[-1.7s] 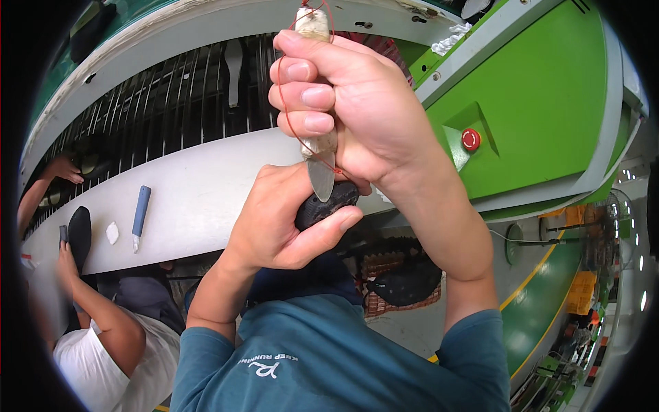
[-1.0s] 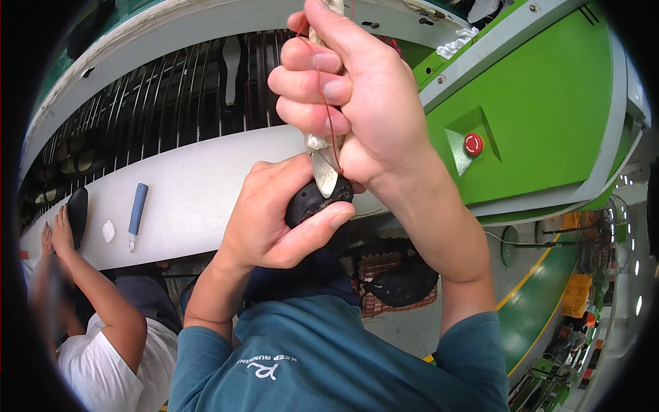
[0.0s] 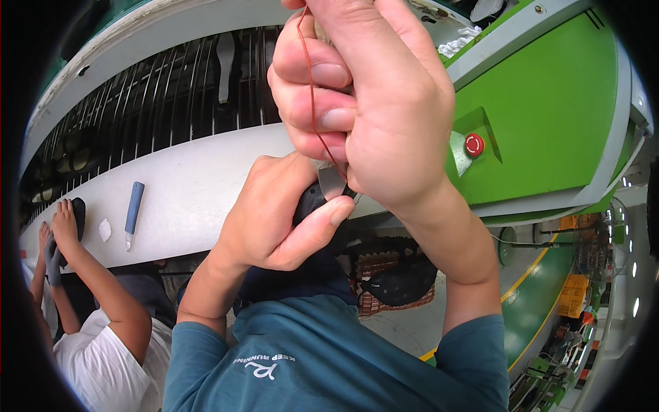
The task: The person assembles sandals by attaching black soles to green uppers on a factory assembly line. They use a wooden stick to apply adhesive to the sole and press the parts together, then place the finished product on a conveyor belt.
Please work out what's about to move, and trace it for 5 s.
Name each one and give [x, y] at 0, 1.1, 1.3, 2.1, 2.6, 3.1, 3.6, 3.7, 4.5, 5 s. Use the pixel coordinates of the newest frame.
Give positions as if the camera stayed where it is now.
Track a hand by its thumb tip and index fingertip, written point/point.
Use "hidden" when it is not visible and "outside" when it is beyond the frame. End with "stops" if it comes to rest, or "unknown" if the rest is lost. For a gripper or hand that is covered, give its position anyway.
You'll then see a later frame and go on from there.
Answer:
knife-like tool with wrapped handle and red wire: [325, 88] [499, 145] [498, 151] [469, 126] [443, 87] [455, 83] [444, 95] [457, 96] [427, 79] [399, 66]
black shoe upper on a last: [317, 202] [323, 181] [323, 182] [315, 168] [309, 161] [324, 178] [305, 186] [312, 184] [311, 174] [305, 173]
left hand: [346, 210]/[336, 181] [336, 180]/[348, 147] [337, 183]/[349, 148] [328, 172]/[341, 134] [326, 165]/[335, 130] [312, 140]/[339, 133] [269, 151]/[301, 130] [282, 142]/[312, 132] [292, 125]/[333, 107] [282, 135]/[314, 126]
right hand: outside/[303, 47] [608, 144]/[555, 163] [610, 171]/[540, 179] [597, 145]/[484, 147] [577, 80]/[430, 124] [519, 71]/[425, 107] [481, 58]/[399, 136] [507, 86]/[414, 138] [478, 84]/[404, 112] [486, 95]/[391, 121]

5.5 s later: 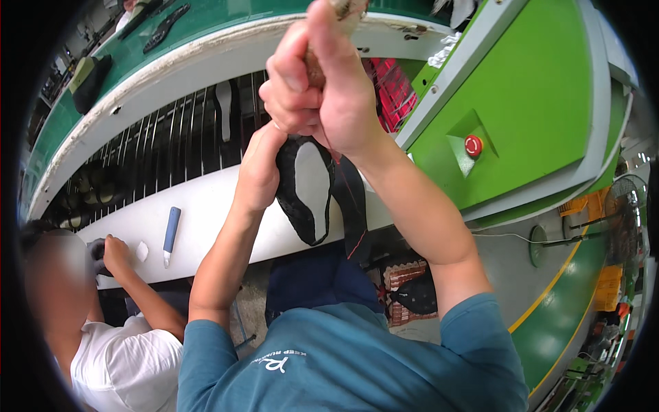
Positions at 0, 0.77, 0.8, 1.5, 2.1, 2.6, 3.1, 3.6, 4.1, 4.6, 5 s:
knife-like tool with wrapped handle and red wire: [317, 67] [410, 91] [410, 90] [350, 98] [412, 101] [362, 112] [408, 176] [407, 183] stops
black shoe upper on a last: [306, 183] [321, 202] [321, 202] [314, 207] [322, 205] [315, 203] [326, 218] [329, 216] [324, 208] [318, 205] [301, 188]
black ribbed shoe sole: [350, 198] [350, 198] [350, 198] [350, 198] [350, 198] [350, 198] [350, 198] [350, 198] [360, 200] [387, 186] [330, 220]
left hand: [279, 123]/[320, 122] [322, 183]/[332, 146] [321, 183]/[333, 147] [310, 192]/[314, 171] [323, 196]/[331, 164] [312, 184]/[311, 175] [344, 217]/[347, 193] [308, 200]/[342, 197] [296, 171]/[332, 178] [284, 176]/[330, 177] [267, 161]/[330, 163]
right hand: [321, 7]/[296, 92] [474, 49]/[412, 108] [473, 49]/[411, 109] [424, 44]/[352, 119] [479, 62]/[406, 129] [436, 36]/[352, 110] [399, 179]/[403, 166] [389, 185]/[403, 161] [346, 196]/[365, 162] [395, 165]/[392, 161] [334, 203]/[333, 213]

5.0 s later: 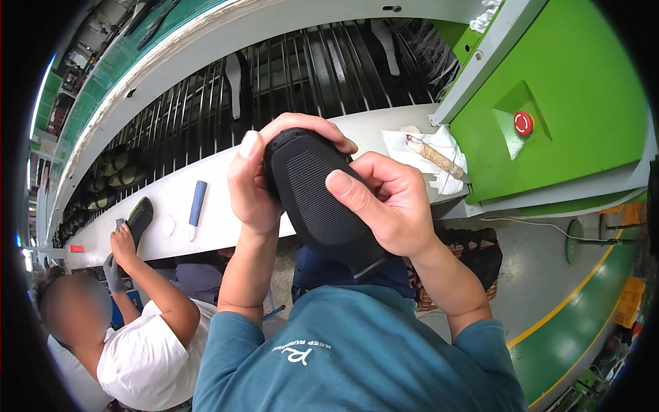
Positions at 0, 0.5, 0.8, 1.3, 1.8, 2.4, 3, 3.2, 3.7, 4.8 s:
black shoe upper on a last: [293, 165] [289, 163] [288, 164] [290, 163] [295, 166] [326, 194] [354, 226] [350, 205] [328, 162] [338, 204]
black ribbed shoe sole: [325, 204] [318, 199] [317, 197] [319, 194] [322, 197] [349, 222] [387, 252] [386, 239] [373, 177] [353, 218]
left hand: [248, 136]/[333, 134] [223, 135]/[328, 137] [220, 143]/[326, 138] [271, 176]/[331, 137] [299, 181]/[337, 142] [336, 214]/[356, 165] [371, 255]/[383, 199] [364, 213]/[374, 164] [288, 92]/[357, 88] [330, 238]/[320, 137]
right hand: [335, 182]/[337, 193] [328, 183]/[332, 195] [328, 182]/[331, 194] [329, 184]/[334, 196] [333, 190]/[342, 198] [342, 211]/[352, 213] [374, 253]/[369, 253] [369, 203]/[360, 225] [335, 125]/[332, 141] [328, 237]/[356, 209]

